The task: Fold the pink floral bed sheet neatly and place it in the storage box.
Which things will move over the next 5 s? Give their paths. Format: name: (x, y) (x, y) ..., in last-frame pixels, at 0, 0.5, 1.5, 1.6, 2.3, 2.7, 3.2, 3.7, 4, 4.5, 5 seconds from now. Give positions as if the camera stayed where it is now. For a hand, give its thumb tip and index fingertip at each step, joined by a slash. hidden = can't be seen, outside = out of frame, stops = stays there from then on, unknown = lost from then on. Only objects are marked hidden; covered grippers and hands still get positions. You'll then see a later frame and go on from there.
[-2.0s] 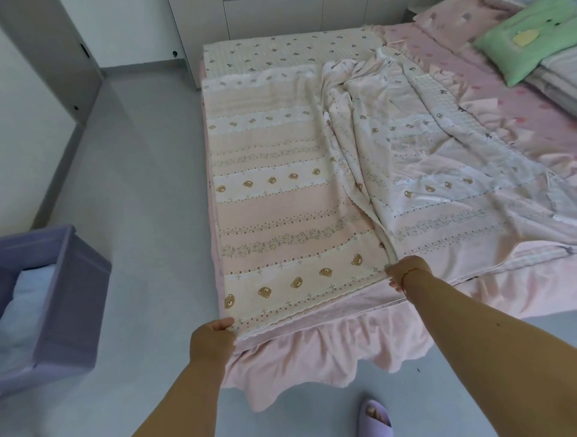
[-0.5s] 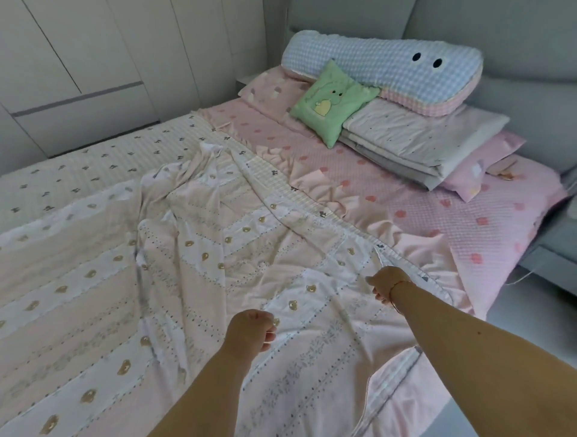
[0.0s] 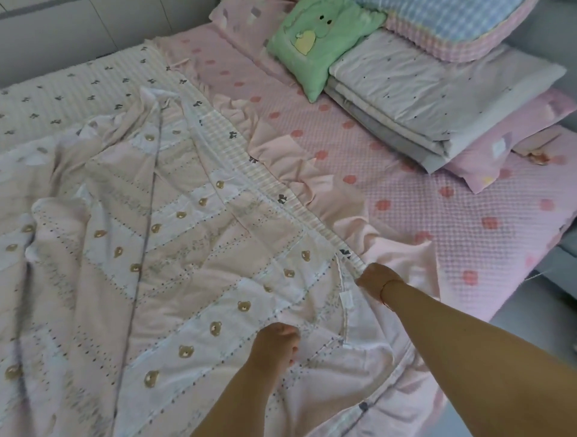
pink floral striped bed sheet: (135, 261) (156, 256) (124, 282) (124, 282) (83, 279) (77, 275) (62, 279) (99, 266) (96, 264) (116, 252) (120, 251)
left hand: (295, 338)/(298, 332) (319, 343)/(322, 334) (251, 354)/(256, 347) (224, 348)/(226, 341) (62, 341)/(22, 361) (81, 304)/(79, 304) (233, 332)/(241, 331) (176, 268)/(176, 273) (229, 253)/(231, 254) (241, 271)/(241, 260) (257, 275)/(262, 270)
right hand: (358, 279)/(365, 283) (334, 273)/(354, 281) (315, 273)/(329, 283) (277, 272)/(290, 280) (171, 305)/(192, 307) unknown

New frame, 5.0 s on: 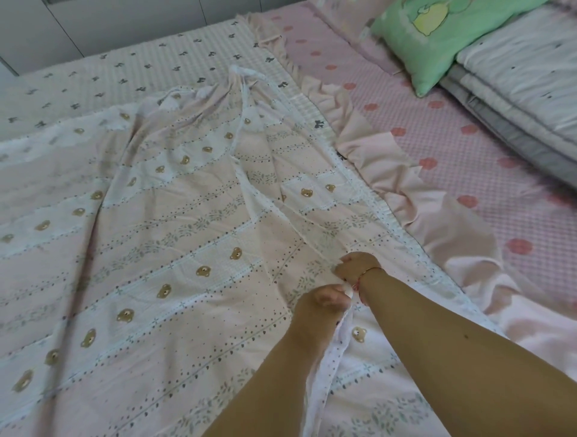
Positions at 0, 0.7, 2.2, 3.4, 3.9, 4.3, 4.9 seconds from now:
pink floral striped bed sheet: (180, 243) (172, 272) (190, 300) (181, 310) (150, 301) stops
left hand: (341, 313)/(349, 308) (373, 413)/(360, 380) outside outside outside outside outside
right hand: (333, 265)/(337, 259) (446, 264)/(439, 270) (563, 384)/outside outside outside outside outside

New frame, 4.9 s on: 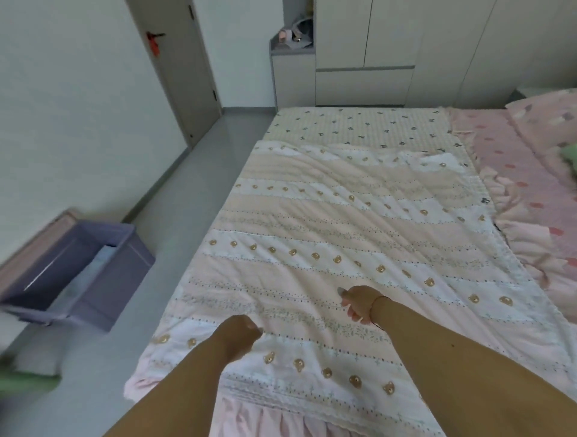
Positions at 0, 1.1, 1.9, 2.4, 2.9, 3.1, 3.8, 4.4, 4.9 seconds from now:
pink floral striped bed sheet: (356, 243) (356, 243) (332, 246) (328, 249) (326, 256) (328, 258) (328, 261) stops
left hand: (259, 325)/(255, 334) (30, 370)/(35, 375) (150, 348)/(158, 346) (147, 349)/(145, 350) (137, 358)/(133, 353) (142, 363)/(149, 362) (147, 342)/(148, 352) (147, 353)/(149, 360) (153, 357)/(154, 363)
right hand: (339, 289)/(343, 309) (147, 344)/(143, 365) (167, 309)/(174, 307) (170, 301)/(169, 301) (175, 313)/(173, 318) (182, 325)/(184, 329) (185, 331)/(183, 337) (191, 340)/(187, 345) (195, 341)/(196, 351)

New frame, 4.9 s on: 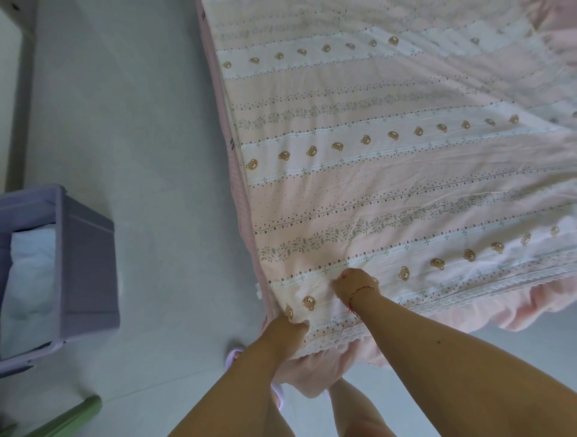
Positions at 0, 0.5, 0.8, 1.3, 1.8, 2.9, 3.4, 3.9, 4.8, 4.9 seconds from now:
pink floral striped bed sheet: (392, 135) (409, 110) (405, 99) (390, 60) outside outside outside outside outside outside
left hand: (305, 321)/(298, 325) (306, 270)/(277, 243) (307, 271)/(323, 260) (268, 154)/(280, 138) outside unknown
right hand: (339, 280)/(341, 288) (396, 281)/(412, 285) (404, 246)/(414, 241) (411, 116)/(415, 120) outside/(370, 6) outside outside outside (354, 4)/(354, 6) (359, 2)/(360, 8)

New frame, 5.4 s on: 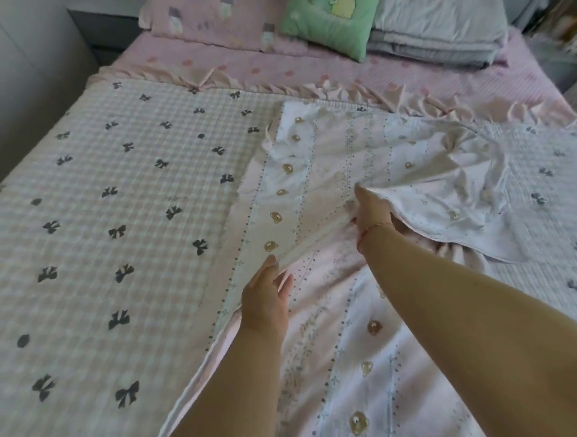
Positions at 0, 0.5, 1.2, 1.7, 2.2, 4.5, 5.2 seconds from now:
pink floral striped bed sheet: (361, 261) (350, 236) (356, 222) (352, 200) (348, 179) (360, 159) (348, 172)
left hand: (280, 266)/(279, 259) (269, 253)/(259, 224) (291, 240)/(282, 222) (285, 239)/(281, 219) (285, 197)/(280, 179) (279, 183)/(277, 165) (278, 174)/(272, 164)
right hand: (361, 198)/(372, 191) (280, 210)/(281, 211) (331, 219)/(342, 204) unknown

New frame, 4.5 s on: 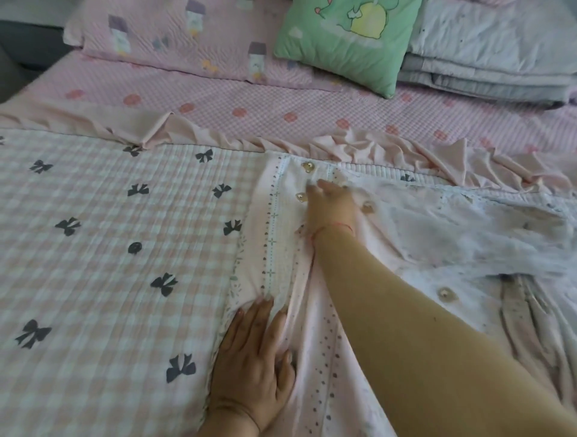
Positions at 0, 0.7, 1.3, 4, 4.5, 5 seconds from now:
pink floral striped bed sheet: (424, 279) (403, 299) (407, 308) hidden (391, 278) (391, 278)
left hand: (286, 353)/(281, 309) (283, 340)/(271, 305) (307, 316)/(278, 304) (299, 320)/(289, 282) (298, 320)/(288, 282) (292, 305)/(277, 275)
right hand: (306, 184)/(308, 181) (332, 277)/(302, 276) (331, 279)/(307, 286) unknown

